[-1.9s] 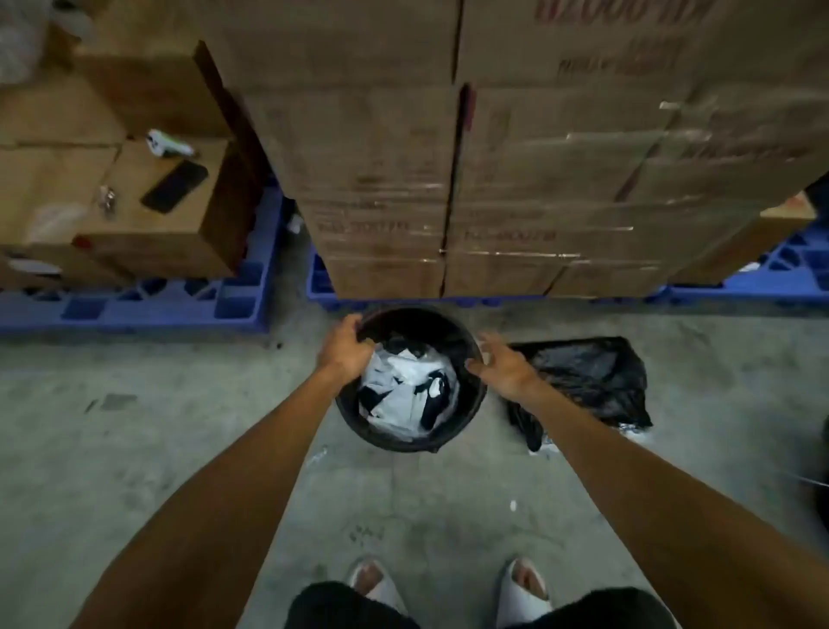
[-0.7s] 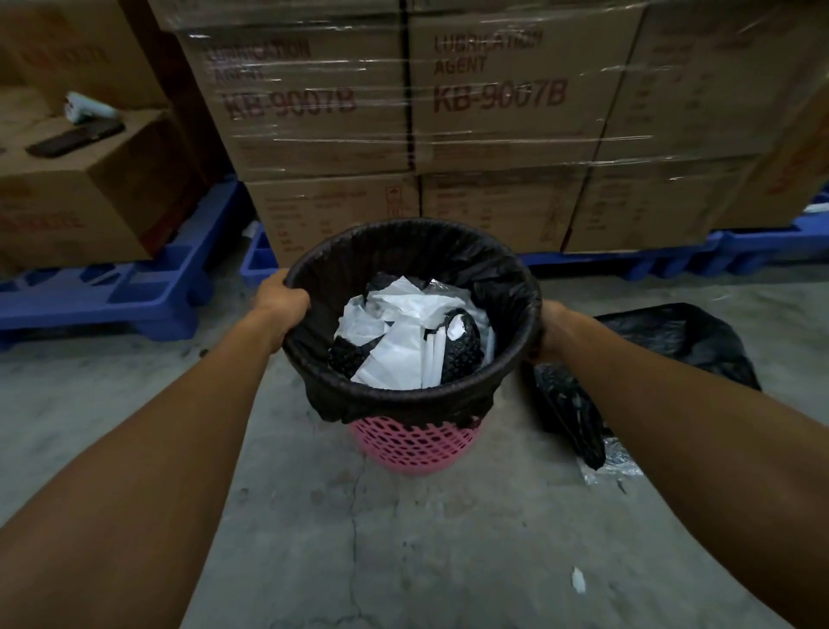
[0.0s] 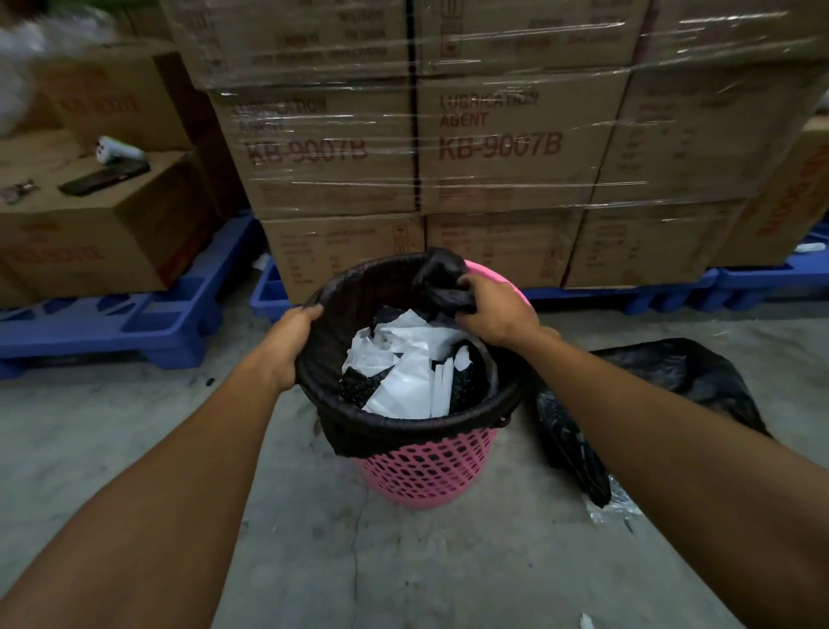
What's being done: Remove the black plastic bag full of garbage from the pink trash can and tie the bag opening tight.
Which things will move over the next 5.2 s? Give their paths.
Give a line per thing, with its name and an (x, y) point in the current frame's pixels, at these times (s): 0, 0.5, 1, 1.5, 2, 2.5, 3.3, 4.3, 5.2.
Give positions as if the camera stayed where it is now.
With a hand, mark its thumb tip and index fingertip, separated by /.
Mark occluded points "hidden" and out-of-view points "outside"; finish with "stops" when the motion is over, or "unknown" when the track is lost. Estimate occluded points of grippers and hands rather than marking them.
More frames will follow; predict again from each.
full black garbage bag: (412, 357) (405, 355) (421, 350) (416, 342) (418, 330) (409, 330) (419, 334) (421, 345) (420, 354)
left hand: (323, 308)/(336, 314) (295, 355)/(300, 359) (388, 234)/(396, 228) (391, 189)/(396, 172) (437, 265)/(411, 218) (381, 235)/(392, 231) (430, 289)/(414, 235) (371, 265)/(387, 268) (397, 268)/(403, 282)
right hand: (458, 319)/(457, 295) (450, 329)/(432, 308) (422, 283)/(407, 275) (419, 290)/(396, 290) (426, 185)/(424, 204) (439, 226)/(435, 210) (423, 266)/(419, 255) (465, 263)/(455, 262) (405, 280)/(395, 276)

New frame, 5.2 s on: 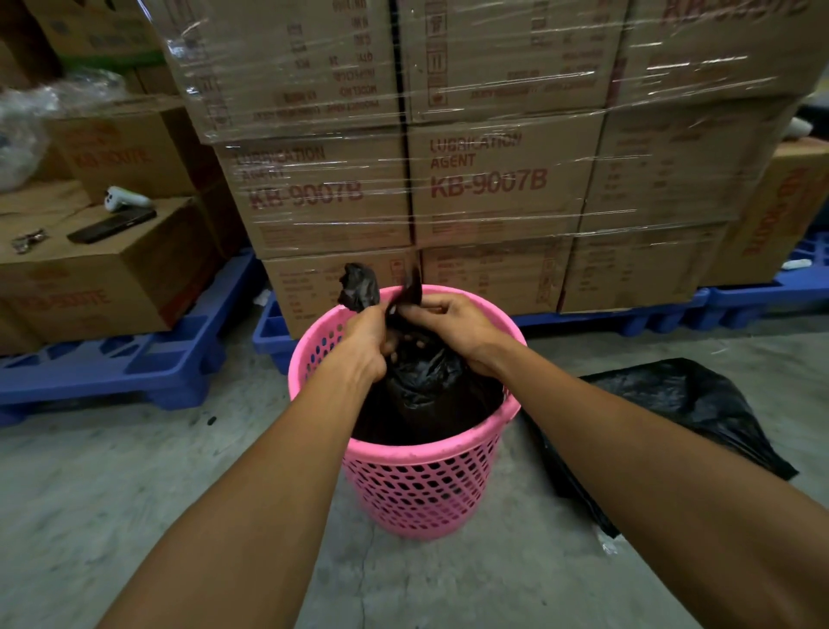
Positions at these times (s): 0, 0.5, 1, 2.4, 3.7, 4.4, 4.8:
pink plastic trash can: (414, 434) (414, 434) (414, 434) (414, 434) (416, 404) (431, 384) (414, 382)
full black garbage bag: (421, 386) (424, 384) (424, 384) (409, 384) (426, 375) (360, 195) (175, 300)
left hand: (395, 303)/(401, 316) (424, 305)/(429, 302) (391, 311)/(406, 297) (319, 344)/(320, 343) (392, 337)/(397, 345) (212, 131)/(219, 173) (100, 214)/(103, 232)
right hand: (402, 314)/(393, 311) (426, 307)/(436, 307) (434, 336)/(416, 318) (448, 307)/(454, 316) (475, 339)/(498, 306) (496, 347)/(506, 313) (499, 349)/(512, 316)

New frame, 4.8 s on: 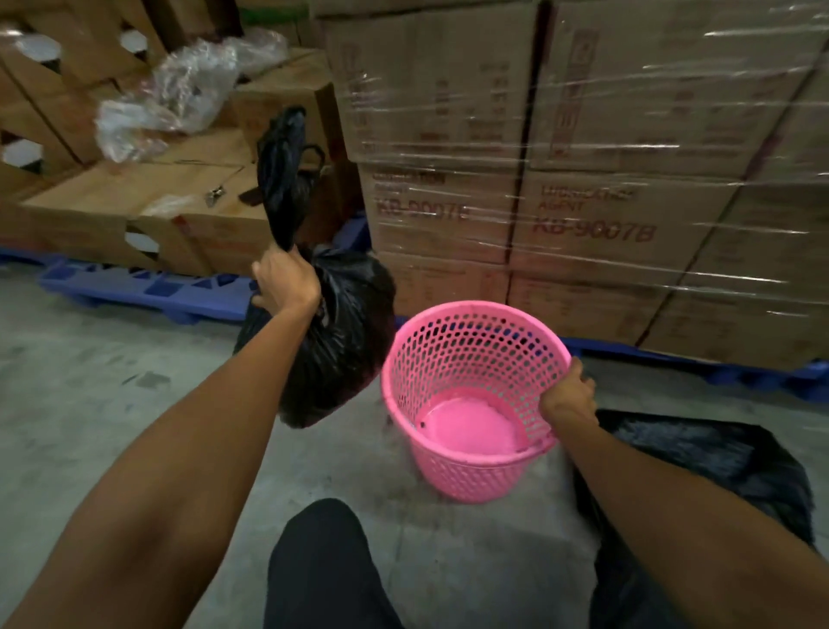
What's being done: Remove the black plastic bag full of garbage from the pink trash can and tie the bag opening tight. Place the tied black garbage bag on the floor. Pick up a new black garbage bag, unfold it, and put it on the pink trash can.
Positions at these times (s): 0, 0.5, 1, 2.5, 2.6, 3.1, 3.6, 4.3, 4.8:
pink plastic trash can: (474, 399) (457, 401) (490, 417) (508, 458) stops
full black garbage bag: (326, 331) (313, 412) (319, 408) stops
empty black garbage bag: (706, 469) (706, 469) (706, 469) (668, 325) (659, 306) (549, 286) (504, 404) (506, 451) (516, 435)
left hand: (285, 248)/(282, 253) (309, 375)/(300, 373) (542, 429)/(541, 407) (646, 259)/(658, 246) (638, 255)/(666, 241) (540, 169)/(569, 185) (432, 417)/(448, 420) (451, 473)/(483, 484) (513, 416)/(509, 407)
right hand: (553, 392)/(575, 364) (565, 412)/(582, 379) (612, 409)/(604, 411) (780, 261)/(799, 214) (714, 311)/(756, 232) (691, 249)/(681, 219) (554, 453)/(540, 442) (576, 428)/(558, 424) (572, 383)/(551, 349)

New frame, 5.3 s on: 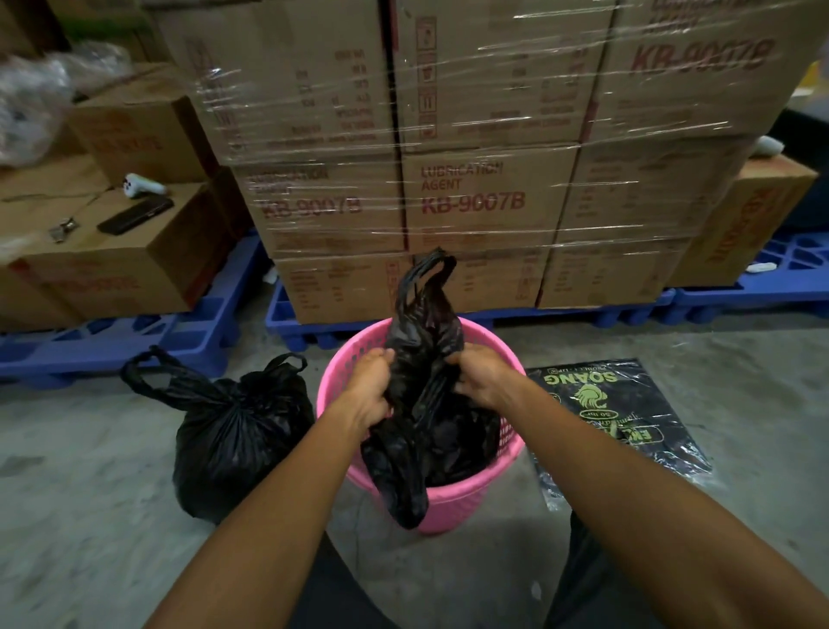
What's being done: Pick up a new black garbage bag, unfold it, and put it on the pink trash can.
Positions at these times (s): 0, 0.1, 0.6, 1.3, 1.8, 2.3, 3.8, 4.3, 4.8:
pink plastic trash can: (422, 431) (422, 431) (422, 431) (432, 423) (417, 469) (430, 454) (441, 384) (441, 383) (445, 379)
empty black garbage bag: (427, 402) (425, 395) (423, 400) (429, 404) (424, 432) (422, 422) (424, 344) (425, 346) (443, 341)
left hand: (401, 356)/(414, 354) (364, 349)/(382, 351) (316, 375)/(309, 386) (412, 331)/(413, 316) (360, 362)/(366, 365) (393, 352)/(386, 347) (351, 362)/(340, 366) (350, 341)/(377, 353) (376, 325)/(372, 325)
right hand: (444, 364)/(430, 352) (469, 347)/(452, 338) (501, 348)/(497, 335) (484, 326)/(487, 332) (461, 376)/(471, 380) (465, 361)/(458, 345) (524, 307)/(528, 319) (514, 328)/(514, 317) (551, 313)/(525, 328)

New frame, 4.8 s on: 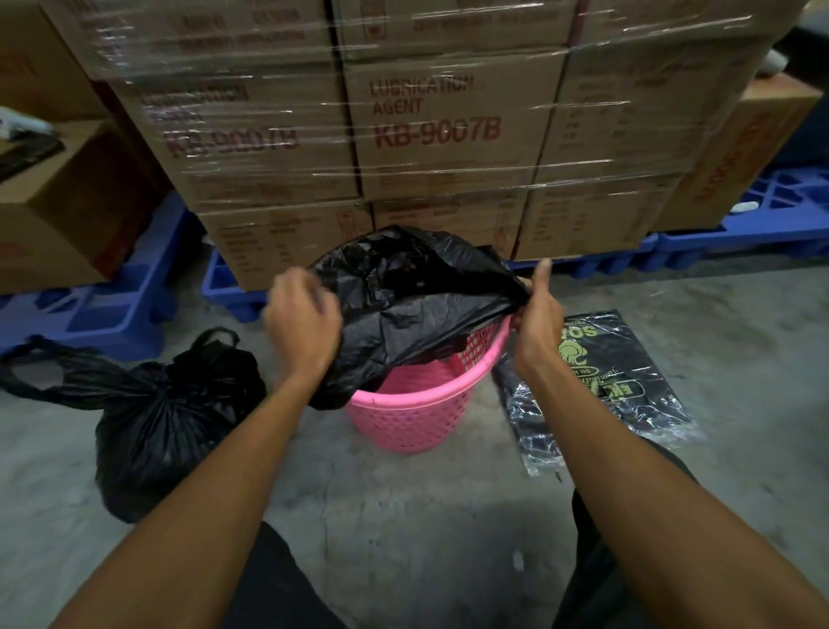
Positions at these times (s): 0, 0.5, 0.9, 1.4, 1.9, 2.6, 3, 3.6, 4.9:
pink plastic trash can: (408, 357) (409, 360) (404, 348) (390, 350) (406, 394) (412, 417) (423, 455) (445, 461) (450, 459)
empty black garbage bag: (408, 305) (404, 324) (403, 323) (385, 321) (402, 375) (411, 414) (421, 457) (443, 457) (448, 455)
left hand: (323, 289)/(318, 289) (450, 376)/(459, 380) (428, 415)/(421, 426) (315, 415)/(323, 426) (294, 289)/(314, 301) (333, 340)/(337, 333) (368, 352)/(363, 348) (340, 370)/(356, 347) (402, 524)/(390, 503)
right hand: (535, 264)/(504, 285) (513, 313)/(502, 314) (503, 343)/(500, 340) (500, 279)/(475, 296) (491, 327)/(477, 315) (490, 359)/(484, 351) (410, 344)/(402, 333) (420, 530)/(408, 481) (439, 453)/(441, 434)

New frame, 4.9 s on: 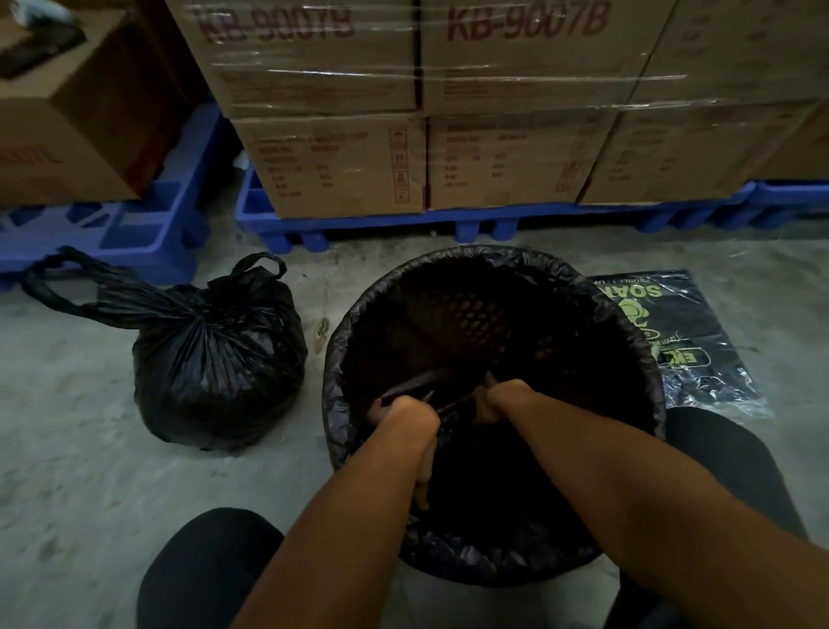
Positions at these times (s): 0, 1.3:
pink plastic trash can: (492, 412) (465, 299)
empty black garbage bag: (492, 409) (468, 262)
left hand: (443, 473)/(428, 450) (377, 255)/(350, 218)
right hand: (483, 405)/(484, 386) (567, 230)/(569, 225)

